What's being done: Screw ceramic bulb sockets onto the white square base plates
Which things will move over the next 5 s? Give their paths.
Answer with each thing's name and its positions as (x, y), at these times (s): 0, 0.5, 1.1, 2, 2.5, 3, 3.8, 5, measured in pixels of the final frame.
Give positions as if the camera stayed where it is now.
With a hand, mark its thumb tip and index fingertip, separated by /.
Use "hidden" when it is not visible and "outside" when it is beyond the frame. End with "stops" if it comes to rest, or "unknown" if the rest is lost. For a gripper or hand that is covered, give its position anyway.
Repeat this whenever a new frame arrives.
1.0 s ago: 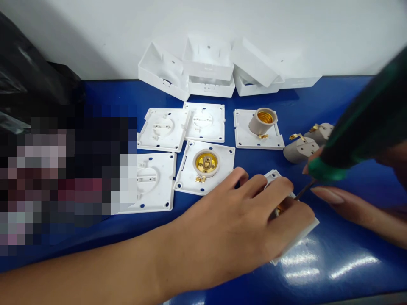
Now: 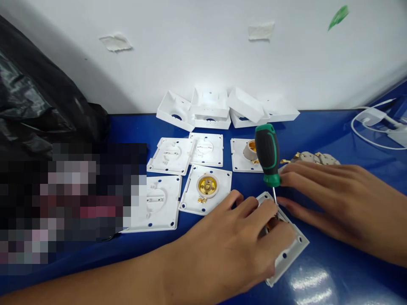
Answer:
green and black screwdriver: (268, 163) (268, 164) (265, 162) (266, 163) (267, 159) (296, 172) outside hidden
white square base plate: (281, 239) (281, 239) (280, 240) (279, 241) (279, 238) (288, 246) stops
ceramic bulb socket with brass thread: (272, 226) (270, 227) (268, 226) (267, 225) (279, 233) (285, 237) (280, 235) (281, 236)
left hand: (276, 248)/(278, 239) (274, 248)/(276, 237) (275, 246)/(276, 237) (278, 251)/(280, 235) (278, 249)/(277, 244) (276, 247)/(290, 251) (278, 245)/(295, 233) (278, 246)/(293, 239)

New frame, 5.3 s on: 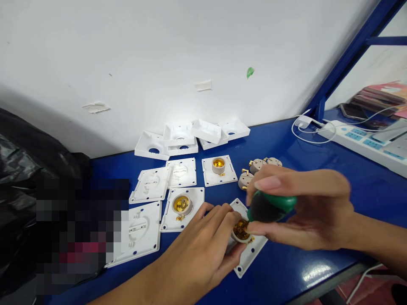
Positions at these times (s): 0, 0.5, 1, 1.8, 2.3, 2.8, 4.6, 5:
green and black screwdriver: (267, 207) (260, 203) (274, 204) (274, 204) (275, 204) (265, 207) hidden (308, 176)
white square base plate: (245, 238) (244, 238) (245, 238) (245, 238) (245, 238) (245, 237) (246, 244) (255, 252)
right hand: (254, 224)/(252, 190) (252, 234)/(245, 189) (246, 223)/(238, 198) unknown

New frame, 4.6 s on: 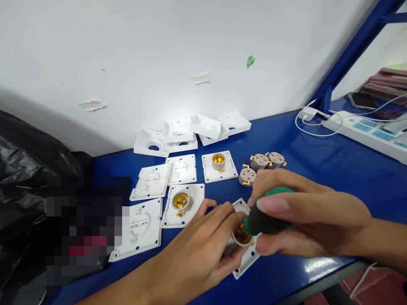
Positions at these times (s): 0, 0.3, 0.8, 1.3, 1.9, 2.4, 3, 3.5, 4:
green and black screwdriver: hidden (310, 172) (279, 148) (277, 151) (288, 125) (288, 128) (284, 138) (287, 122) (292, 114)
white square base plate: (244, 241) (253, 250) (262, 231) (262, 231) (262, 231) (233, 195) (142, 182) (149, 181) (149, 181)
ceramic bulb socket with brass thread: (241, 235) (239, 230) (223, 199) (223, 199) (218, 193) (212, 185) (139, 176) (145, 175) (145, 175)
white square base plate: (151, 181) (151, 181) (155, 178) (159, 175) (273, 250) (269, 258) (269, 258) (260, 247) (256, 236)
left hand: (245, 242)/(248, 230) (243, 239)/(248, 222) (192, 186)/(189, 176) (176, 188)/(165, 199) (255, 231)/(244, 212) (216, 198)/(212, 182) (148, 176)/(140, 173) (264, 272)/(263, 226) (237, 191)/(259, 189)

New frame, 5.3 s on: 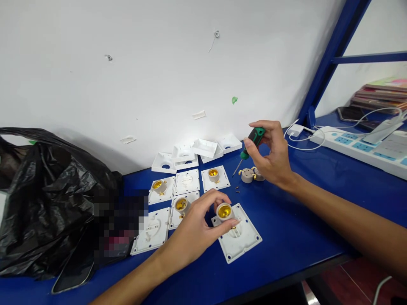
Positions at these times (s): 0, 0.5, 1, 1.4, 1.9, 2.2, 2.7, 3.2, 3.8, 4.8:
green and black screwdriver: (249, 147) (249, 149) (251, 147) (253, 146) (246, 159) (231, 179) (231, 178) (230, 177) (229, 178) (239, 164)
white square base plate: (238, 234) (238, 234) (239, 237) (240, 238) (226, 216) (225, 217) (227, 218) (229, 218) (229, 219) (222, 235)
ceramic bulb socket with brass thread: (224, 213) (230, 221) (225, 224) (226, 230) (213, 220) (212, 212) (218, 212) (221, 213) (224, 214) (218, 229)
left hand: (236, 220)/(229, 211) (244, 217)/(231, 205) (236, 245)/(235, 221) (241, 282)/(245, 215) (223, 237)/(217, 201) (218, 222)/(217, 209) (228, 221)/(226, 203) (233, 226)/(229, 205) (235, 227)/(232, 208) (227, 240)/(220, 227)
right hand: (245, 142)/(249, 129) (246, 144)/(251, 130) (246, 144)/(251, 131) (248, 142)/(253, 129) (239, 155)/(242, 140) (223, 179)/(223, 162) (223, 178)/(221, 162) (221, 177)/(219, 161) (220, 179)/(217, 162) (233, 163)/(232, 149)

